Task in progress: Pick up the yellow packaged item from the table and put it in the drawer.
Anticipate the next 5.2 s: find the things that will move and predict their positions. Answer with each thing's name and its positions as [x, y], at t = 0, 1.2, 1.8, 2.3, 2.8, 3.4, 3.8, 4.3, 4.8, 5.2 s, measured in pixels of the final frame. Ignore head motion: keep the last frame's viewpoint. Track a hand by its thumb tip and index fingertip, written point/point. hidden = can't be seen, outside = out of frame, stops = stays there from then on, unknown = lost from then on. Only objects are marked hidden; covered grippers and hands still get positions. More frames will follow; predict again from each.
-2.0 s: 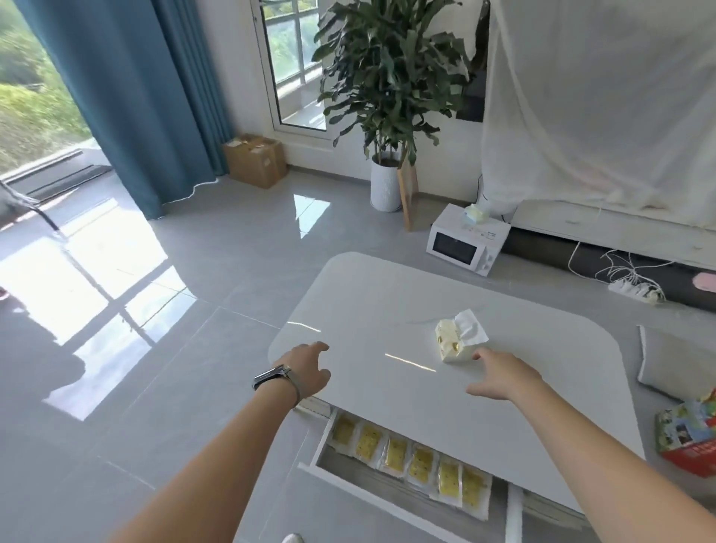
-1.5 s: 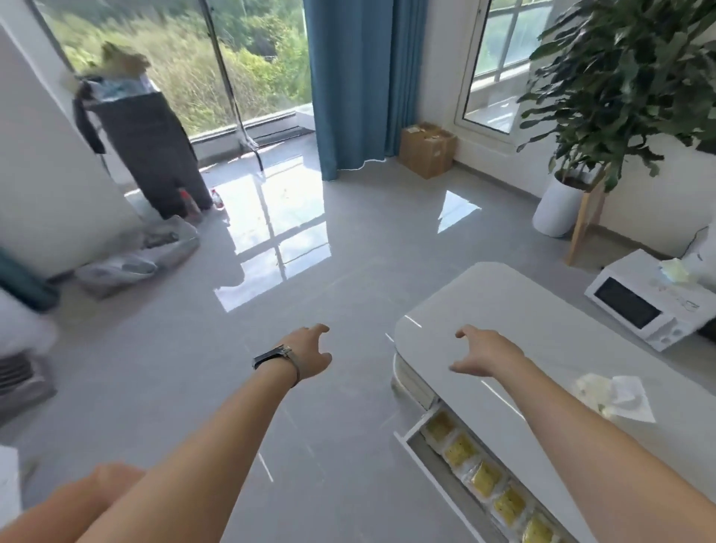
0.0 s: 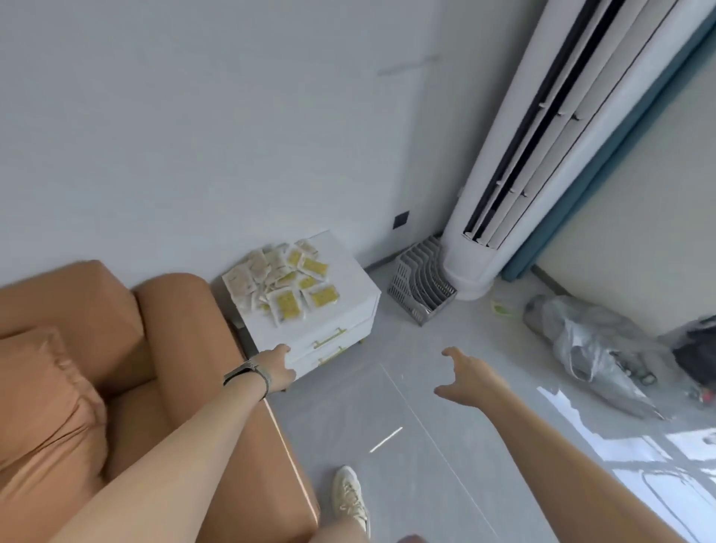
yellow packet in clear wrapper: [322, 297] [322, 297] [322, 297] [320, 298] [322, 302] [309, 278] [293, 278] [277, 290] [281, 284] [273, 285]
yellow packet in clear wrapper: [314, 268] [314, 268] [314, 268] [314, 268] [314, 268] [314, 268] [314, 268] [314, 267] [310, 266] [289, 283]
left hand: [288, 371]/[286, 346] [292, 293]/[292, 290] [302, 308]/[303, 308] [299, 311]/[301, 310] [305, 314]/[309, 313] [317, 270]/[314, 278] [295, 273]/[294, 278] [281, 287]/[280, 288] [282, 278]/[280, 281] [290, 278]/[285, 282]
right hand: [436, 388]/[445, 350] [333, 285]/[331, 277] [328, 298]/[317, 280] [329, 301]/[321, 284] [342, 309]/[328, 293] [310, 277]/[306, 277] [304, 266]/[305, 264] [312, 273]/[318, 257] [312, 263]/[308, 264] [288, 276]/[291, 283]

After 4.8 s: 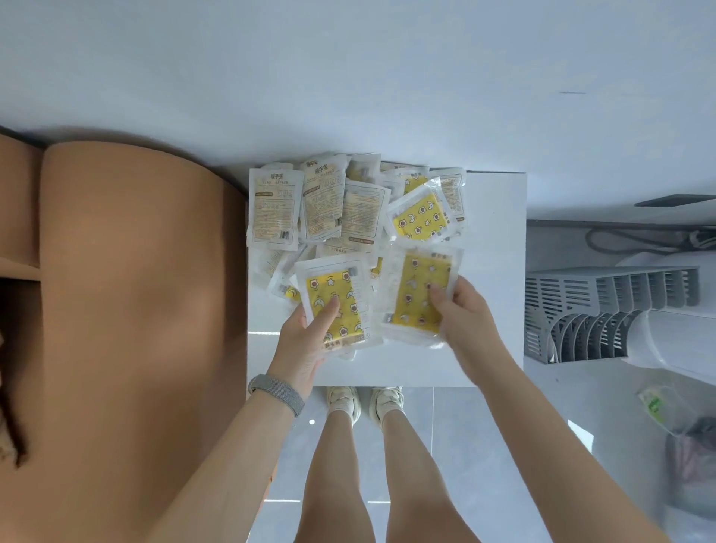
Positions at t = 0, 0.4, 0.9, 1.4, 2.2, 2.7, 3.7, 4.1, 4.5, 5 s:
yellow packet in clear wrapper: [335, 303] [314, 303] [198, 300] [184, 299] [212, 263] hidden hidden hidden hidden hidden
yellow packet in clear wrapper: [421, 291] [351, 317] [242, 314] [230, 309] [253, 276] hidden hidden hidden hidden hidden
yellow packet in clear wrapper: [323, 198] [323, 198] [323, 198] [318, 192] [364, 206] [238, 263] [160, 338] [162, 322] [185, 319] [193, 299]
yellow packet in clear wrapper: [275, 208] [275, 208] [275, 208] [275, 208] [275, 208] [275, 208] [273, 220] [277, 221] [288, 228] [288, 224]
left hand: [342, 295]/[337, 287] [358, 317]/[346, 297] [244, 309]/[238, 293] [230, 306]/[221, 292] [253, 272]/[202, 236] [219, 260]/[246, 255] [130, 337]/[146, 319] [132, 317]/[140, 300] [158, 310]/[168, 298] [171, 287]/[180, 279]
right hand: [430, 288]/[421, 282] [354, 310]/[356, 315] [325, 201]/[352, 171] [322, 216]/[342, 152] [353, 209]/[375, 189] [243, 307]/[237, 269] [284, 229]/[244, 201] [293, 237]/[256, 187] [304, 234]/[277, 200] [304, 232]/[281, 198]

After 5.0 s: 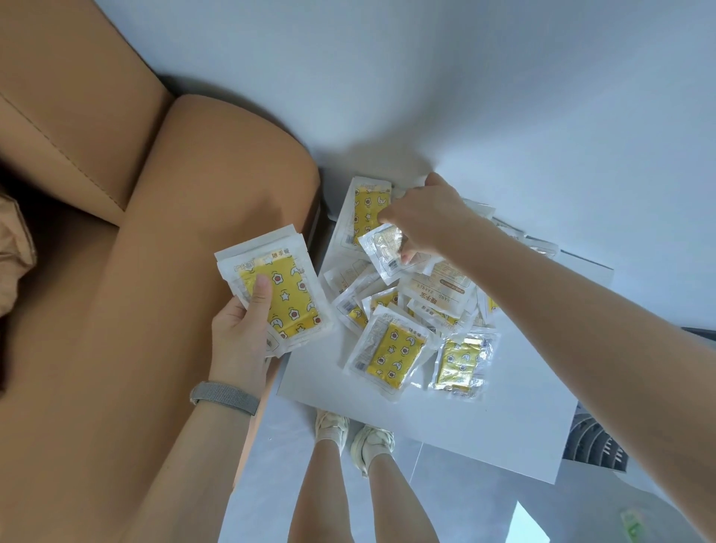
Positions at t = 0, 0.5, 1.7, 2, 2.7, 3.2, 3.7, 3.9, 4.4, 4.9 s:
yellow packet in clear wrapper: [281, 294] [328, 284] outside hidden hidden hidden hidden hidden hidden hidden
yellow packet in clear wrapper: [388, 246] [434, 249] outside hidden hidden hidden hidden hidden hidden hidden
left hand: [267, 276]/[279, 271] [316, 260]/[333, 269] outside unknown
right hand: [399, 259]/[383, 217] [429, 264]/[430, 242] outside unknown

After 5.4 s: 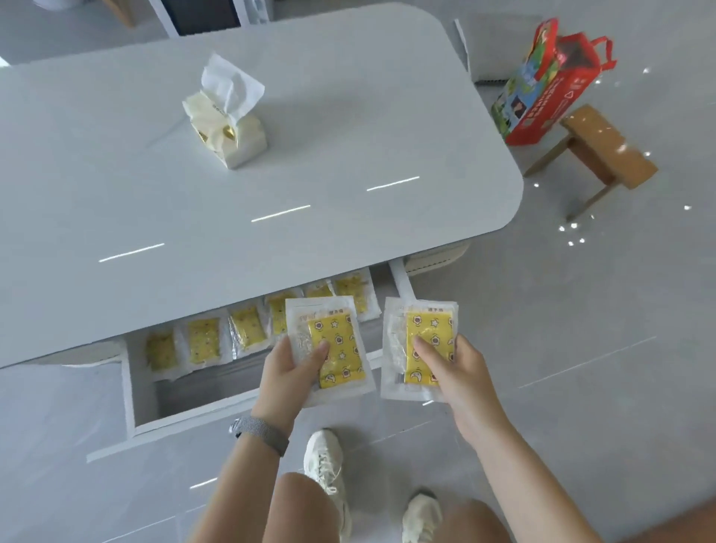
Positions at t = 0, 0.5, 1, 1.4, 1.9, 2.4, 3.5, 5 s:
yellow packet in clear wrapper: [333, 348] [336, 303] [343, 319] [342, 319] hidden hidden hidden hidden
yellow packet in clear wrapper: [423, 348] [381, 288] [380, 284] [368, 285] [369, 283] [368, 277] [384, 273] [382, 274]
left hand: [325, 342]/[321, 338] [334, 297]/[325, 303] [331, 307]/[328, 312] [330, 305]/[337, 321] [364, 295]/[353, 294] [362, 297]/[353, 295] [338, 324]/[331, 318] [331, 331]/[330, 304]
right hand: [413, 340]/[416, 339] [369, 294]/[373, 298] [382, 287]/[381, 298] [376, 293]/[370, 301] [374, 294]/[362, 291] [366, 299]/[362, 299] [387, 296]/[389, 290] [367, 318]/[345, 285]

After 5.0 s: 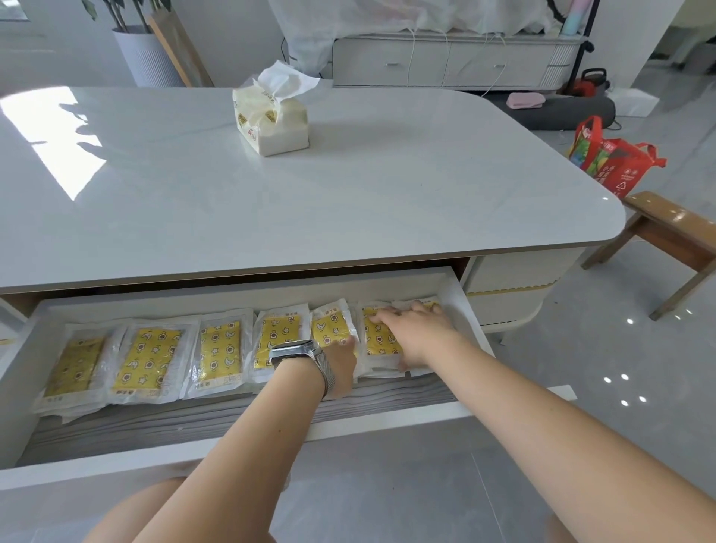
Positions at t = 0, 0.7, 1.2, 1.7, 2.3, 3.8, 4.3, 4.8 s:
yellow packet in clear wrapper: [423, 321] [424, 319] [423, 337] [423, 337] [423, 337] hidden hidden hidden
left hand: [344, 371]/[349, 335] [329, 376]/[339, 307] [342, 366]/[331, 326] [294, 354]/[286, 322] unknown
right hand: [402, 366]/[373, 314] [379, 366]/[371, 302] [370, 326]/[378, 280] [441, 337]/[436, 332] [676, 130]/[524, 144] unknown

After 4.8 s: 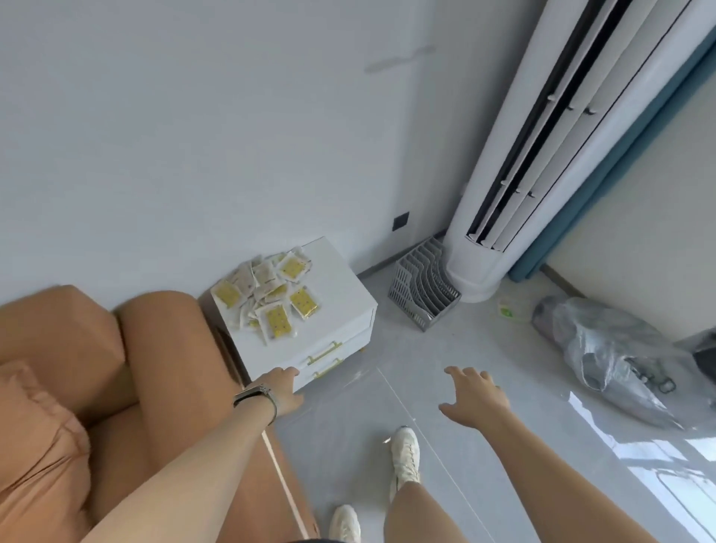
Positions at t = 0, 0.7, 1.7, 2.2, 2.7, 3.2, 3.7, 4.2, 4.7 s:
yellow packet in clear wrapper: [303, 302] [303, 302] [303, 301] [311, 293] [266, 304] [241, 339] [250, 336] [243, 303] [225, 330]
yellow packet in clear wrapper: [277, 322] [277, 322] [277, 322] [277, 322] [278, 321] [278, 320] [295, 316] [267, 315] [250, 333]
left hand: [302, 391]/[297, 367] [260, 321]/[258, 316] [289, 323]/[292, 319] [302, 297]/[293, 302] [268, 301]/[268, 303] [240, 335]/[241, 336] [249, 331]/[241, 335] [248, 304]/[253, 307] [244, 329]/[237, 327]
right hand: [440, 402]/[446, 364] [328, 288]/[337, 279] [304, 303]/[316, 300] [313, 298]/[312, 296] [279, 301]/[280, 299] [273, 322]/[290, 311] [294, 315]/[299, 315] [266, 311]/[267, 311] [272, 323]/[295, 318]

